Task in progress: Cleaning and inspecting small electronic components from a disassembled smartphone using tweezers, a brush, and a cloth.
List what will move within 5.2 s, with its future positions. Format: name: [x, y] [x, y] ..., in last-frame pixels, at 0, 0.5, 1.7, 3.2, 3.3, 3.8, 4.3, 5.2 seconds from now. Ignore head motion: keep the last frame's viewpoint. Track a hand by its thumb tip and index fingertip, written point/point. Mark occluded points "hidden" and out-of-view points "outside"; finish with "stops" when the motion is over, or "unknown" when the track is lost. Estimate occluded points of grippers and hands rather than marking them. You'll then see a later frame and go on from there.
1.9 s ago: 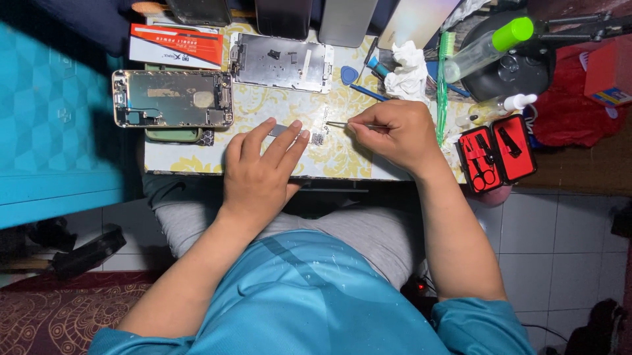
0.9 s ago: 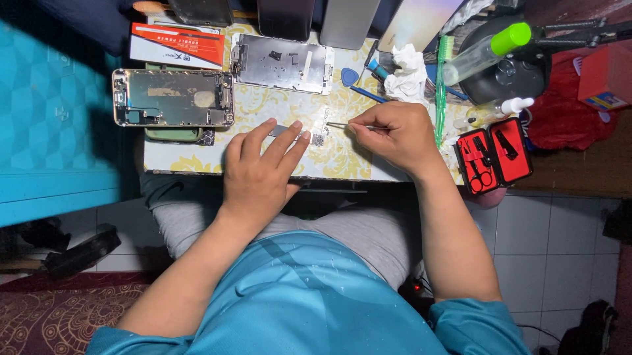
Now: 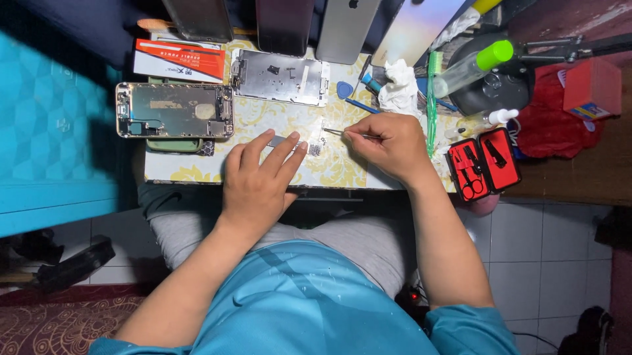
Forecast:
thin metal scraping tool: [345, 133] [345, 135] [344, 130] [347, 127] [347, 128] [368, 131] [317, 178] [327, 181]
crumpled white tissue: [399, 89] [399, 89] [399, 89] [399, 89] [399, 89] [399, 89] [399, 89] [376, 128]
left hand: [288, 185]/[304, 147] [288, 183]/[304, 148] [288, 181]/[304, 147] [290, 182]/[304, 148] [290, 181]/[303, 148] [286, 196]/[296, 153] [314, 160]/[340, 159] [325, 181]/[326, 198]
right hand: [347, 131]/[347, 128] [349, 132]/[349, 130] [348, 129]/[348, 126] [350, 126]/[350, 124] [349, 128]/[349, 126] [366, 133]/[370, 127] [319, 181]/[321, 166] [397, 147]/[391, 136]

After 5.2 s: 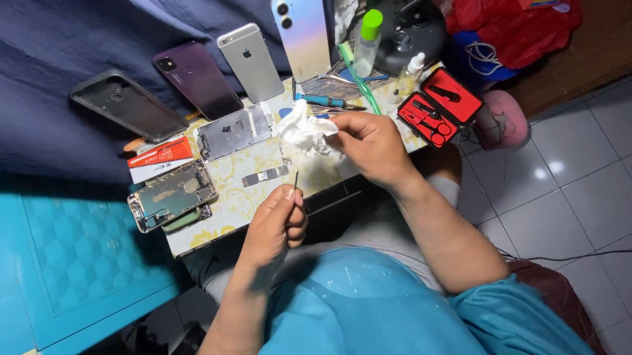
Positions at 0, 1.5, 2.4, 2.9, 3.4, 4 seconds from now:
thin metal scraping tool: [294, 189] [276, 185] [261, 196] [260, 201] [237, 196] [239, 215]
crumpled white tissue: [308, 130] [316, 112] stops
green toothbrush: [360, 81] [319, 176] [316, 164] [308, 175] [327, 145] [339, 137]
left hand: [292, 190]/[300, 203] [272, 189]/[286, 183] [258, 205]/[277, 204] [260, 207]/[258, 222] [238, 198]/[252, 225] [235, 216]/[268, 228]
right hand: [329, 135]/[317, 130] [333, 184]/[333, 180] [327, 173]/[322, 161] [319, 184]/[314, 171] [333, 150]/[334, 139] [286, 234]/[304, 241]

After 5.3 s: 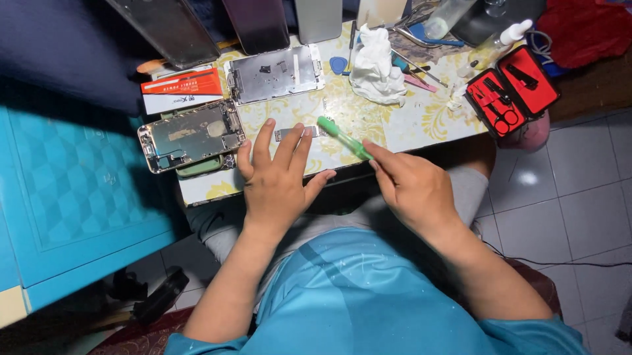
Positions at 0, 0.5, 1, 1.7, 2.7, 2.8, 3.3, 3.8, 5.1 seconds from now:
green toothbrush: [361, 150] [364, 141] [362, 147] [363, 143] [449, 160] [459, 160] [384, 158] [324, 166] [385, 178]
clear spray bottle with green cap: [449, 16] [449, 16] [449, 16] [449, 16] outside outside [274, 115] [248, 127] [414, 35]
left hand: [334, 169]/[308, 134] [333, 173]/[308, 135] [333, 171]/[308, 135] [333, 173]/[310, 135] [488, 1]/outside outside [308, 126]/[294, 88] [251, 132]/[285, 111] [445, 44]/outside
right hand: [376, 163]/[370, 150] [379, 155]/[373, 139] [377, 160]/[371, 144] [376, 157]/[369, 139] [460, 177]/[430, 171] [470, 176]/[439, 169] [398, 165]/[368, 167] [339, 179]/[307, 175] [396, 193]/[370, 183]

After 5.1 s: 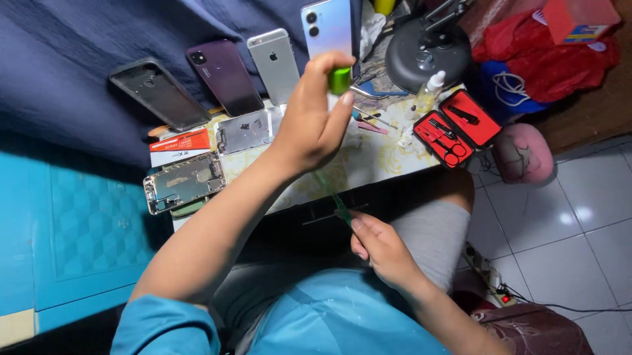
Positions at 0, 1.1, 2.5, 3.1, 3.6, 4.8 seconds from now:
green toothbrush: [341, 207] [359, 199] [314, 181] [313, 191] [316, 182] [358, 124]
clear spray bottle with green cap: [336, 91] [379, 56] stops
left hand: [346, 96]/[347, 63] [310, 124]/[308, 117] [294, 216]/[269, 174] [294, 217]/[269, 175] [295, 216]/[269, 175] [269, 183]/[269, 175]
right hand: [354, 221]/[335, 214] [370, 211]/[359, 200] [323, 194]/[313, 179] [325, 208]/[314, 193] [326, 198]/[316, 182] [361, 138]/[362, 124]

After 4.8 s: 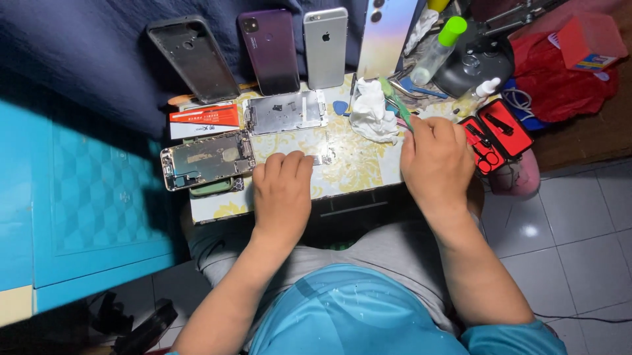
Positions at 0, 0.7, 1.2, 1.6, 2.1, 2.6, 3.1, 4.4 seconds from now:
phone logic board: [312, 160] [299, 168] [285, 183] [298, 170] [316, 159] [312, 158] [303, 155] [308, 161]
crumpled white tissue: [372, 112] [330, 136] [316, 146] [326, 152] [334, 151] [332, 152] [343, 147] [360, 126]
left hand: [310, 169]/[310, 160] [287, 169]/[290, 159] [276, 181]/[282, 164] [296, 173]/[298, 157] [313, 162]/[314, 153] [313, 160]/[318, 152] [297, 154]/[301, 140] [309, 159]/[310, 150]
right hand: [410, 134]/[414, 120] [333, 163]/[331, 141] [317, 153]/[313, 154] [324, 157]/[324, 162] [338, 159]/[334, 142] [328, 148]/[332, 146] [348, 143]/[350, 150] [356, 126]/[376, 98]

